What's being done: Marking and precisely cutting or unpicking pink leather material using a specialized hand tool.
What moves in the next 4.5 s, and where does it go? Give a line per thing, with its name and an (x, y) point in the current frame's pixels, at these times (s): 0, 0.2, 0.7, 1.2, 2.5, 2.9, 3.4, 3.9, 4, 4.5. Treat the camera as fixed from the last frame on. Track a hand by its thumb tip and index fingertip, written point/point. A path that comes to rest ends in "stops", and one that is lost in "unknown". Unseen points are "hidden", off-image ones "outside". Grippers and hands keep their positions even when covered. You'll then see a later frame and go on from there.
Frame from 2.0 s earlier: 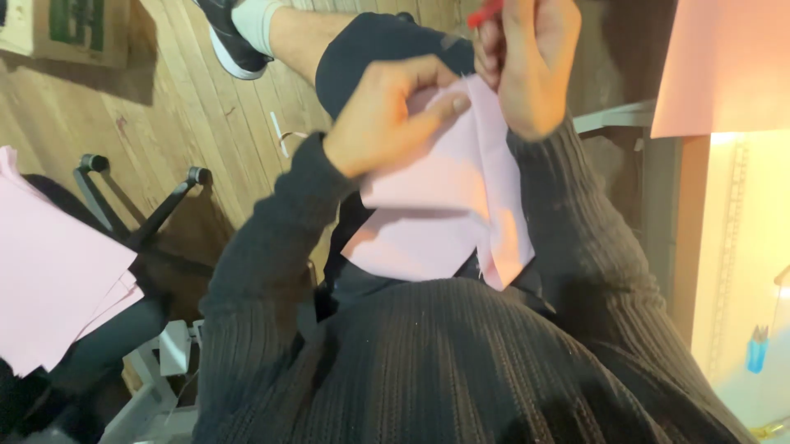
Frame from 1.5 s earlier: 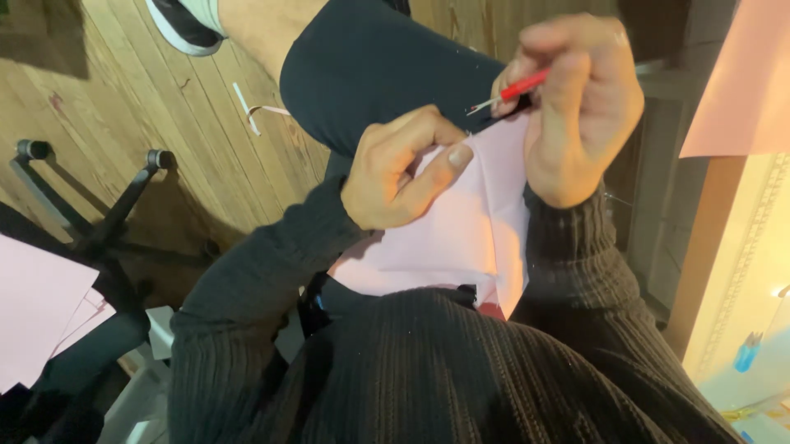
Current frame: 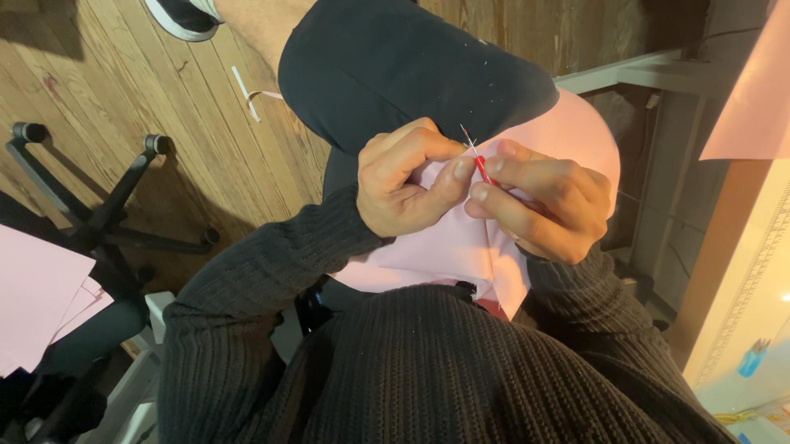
stitched pink leather piece: (479, 222) (477, 215) (474, 217) (477, 218) (475, 220) (473, 220) (476, 221) (469, 218) stops
red seam ripper: (481, 166) (502, 185) (499, 190) (501, 194) (499, 194) (491, 179) (500, 195) (487, 191) (485, 193) (475, 178)
left hand: (471, 161)/(460, 156) (467, 160)/(457, 155) (469, 163)/(458, 157) (470, 165)/(460, 160) (468, 164)/(456, 159) (467, 162)/(455, 157) (468, 163)/(456, 159) (462, 156)/(449, 161) (461, 155)/(448, 161) (448, 144)/(437, 154)
right hand: (463, 193)/(486, 187) (476, 218)/(502, 201) (482, 233)/(503, 205) (487, 237)/(509, 206) (485, 239)/(508, 207) (469, 199)/(498, 193) (486, 239)/(508, 209) (464, 212)/(483, 202) (474, 211)/(481, 204) (473, 193)/(474, 188)

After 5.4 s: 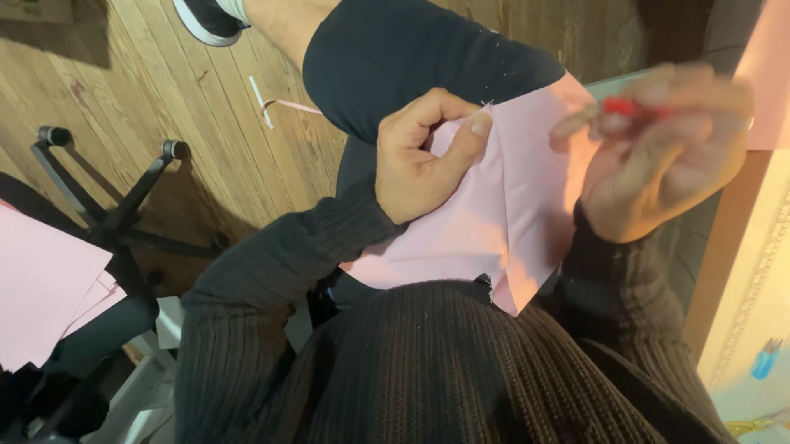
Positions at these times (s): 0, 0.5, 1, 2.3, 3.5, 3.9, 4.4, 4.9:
red seam ripper: (626, 109) (534, 100) (519, 121) (522, 156) (518, 156) (504, 164) (498, 148) (508, 163)
left hand: (481, 126)/(473, 127) (475, 135)/(467, 140) (474, 135)/(465, 141) (476, 144)/(472, 130) (471, 146)/(464, 136) (469, 143)/(461, 132) stops
right hand: (688, 121)/(636, 102) (591, 85)/(557, 77) (551, 120)/(534, 110) (524, 188)/(539, 164) (525, 185)/(531, 159) (492, 186)/(507, 167) (486, 182)/(506, 146) (512, 198)/(520, 161)

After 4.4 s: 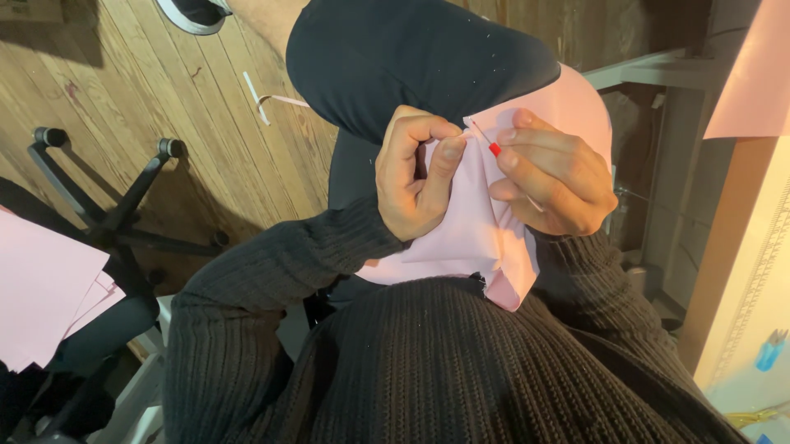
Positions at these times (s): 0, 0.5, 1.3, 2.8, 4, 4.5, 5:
red seam ripper: (495, 149) (505, 166) (487, 148) (497, 164) (588, 150) (509, 63) (471, 72)
left hand: (461, 141)/(451, 133) (461, 145)/(452, 137) (458, 144)/(451, 136) (453, 138)/(448, 132) (464, 127)/(460, 117) (462, 127)/(451, 119) (449, 128)/(450, 124)
right hand: (482, 185)/(503, 147) (508, 204)/(517, 164) (477, 175)/(499, 151) (488, 185)/(510, 163) (648, 168)/(607, 126) outside/(513, 46) (444, 27)/(469, 50)

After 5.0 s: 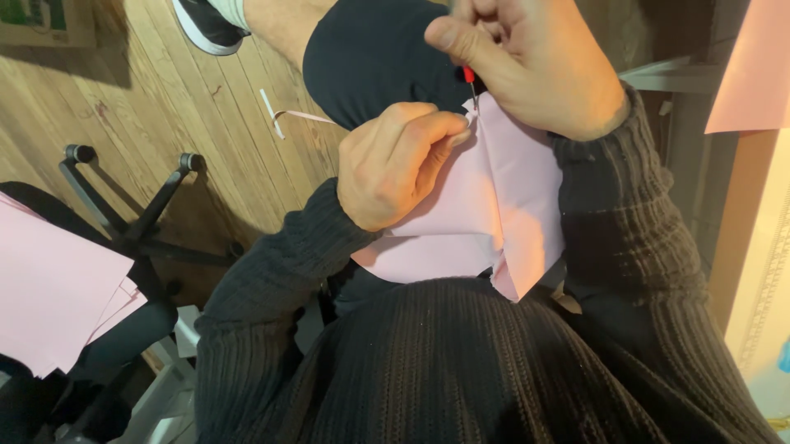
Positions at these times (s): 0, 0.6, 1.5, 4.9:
stitched pink leather piece: (479, 203) (477, 206) (475, 200) (520, 122)
left hand: (450, 128)/(450, 122) (454, 127)/(447, 114) (450, 124)/(445, 111) (12, 167)/outside

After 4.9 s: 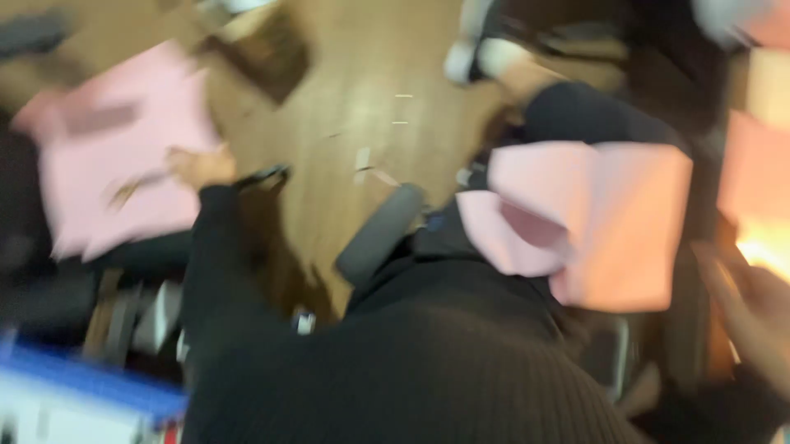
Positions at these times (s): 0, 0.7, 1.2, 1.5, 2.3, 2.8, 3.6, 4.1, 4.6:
stitched pink leather piece: (580, 222) (550, 153) (619, 76) (613, 87) (561, 92) (540, 86) (533, 86) (527, 84) (466, 97)
gold-handled scissors: (140, 186) (170, 233) (170, 233) (170, 233) (170, 233) hidden hidden hidden hidden
left hand: (227, 146)/(169, 152) (526, 111)/(529, 97) outside outside (527, 71)/(545, 75) (491, 78)/(511, 75) (480, 73)/(510, 89) (471, 66)/(496, 82) (401, 79)/(395, 69)

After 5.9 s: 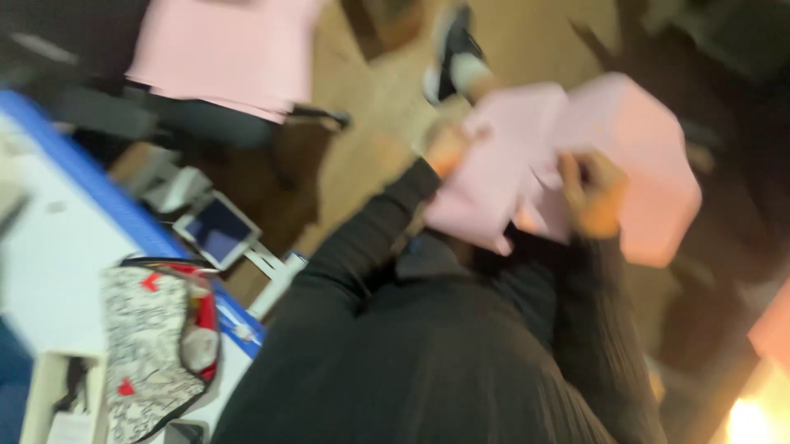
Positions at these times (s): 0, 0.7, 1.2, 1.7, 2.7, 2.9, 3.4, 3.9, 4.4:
stitched pink leather piece: (555, 160) (527, 180) (532, 177) (544, 190) (544, 195) stops
red seam ripper: hidden (547, 165) (561, 194) (582, 221) (672, 206) (672, 209) (658, 211) (654, 209) (657, 216)
left hand: (486, 136)/(477, 140) (473, 131)/(478, 138) (486, 142)/(488, 143) (486, 163)/(483, 161) (486, 150)/(485, 145) (485, 150)/(483, 146) (485, 150)/(483, 148) (484, 147)/(484, 147) (488, 146)/(483, 138)
right hand: (565, 156)/(565, 162) (563, 153)/(556, 164) (592, 177)/(573, 190) (621, 204)/(594, 216) (696, 210)/(681, 217) (699, 211)/(680, 221) (686, 207)/(670, 216) (683, 206)/(664, 215) (690, 211)/(671, 218)

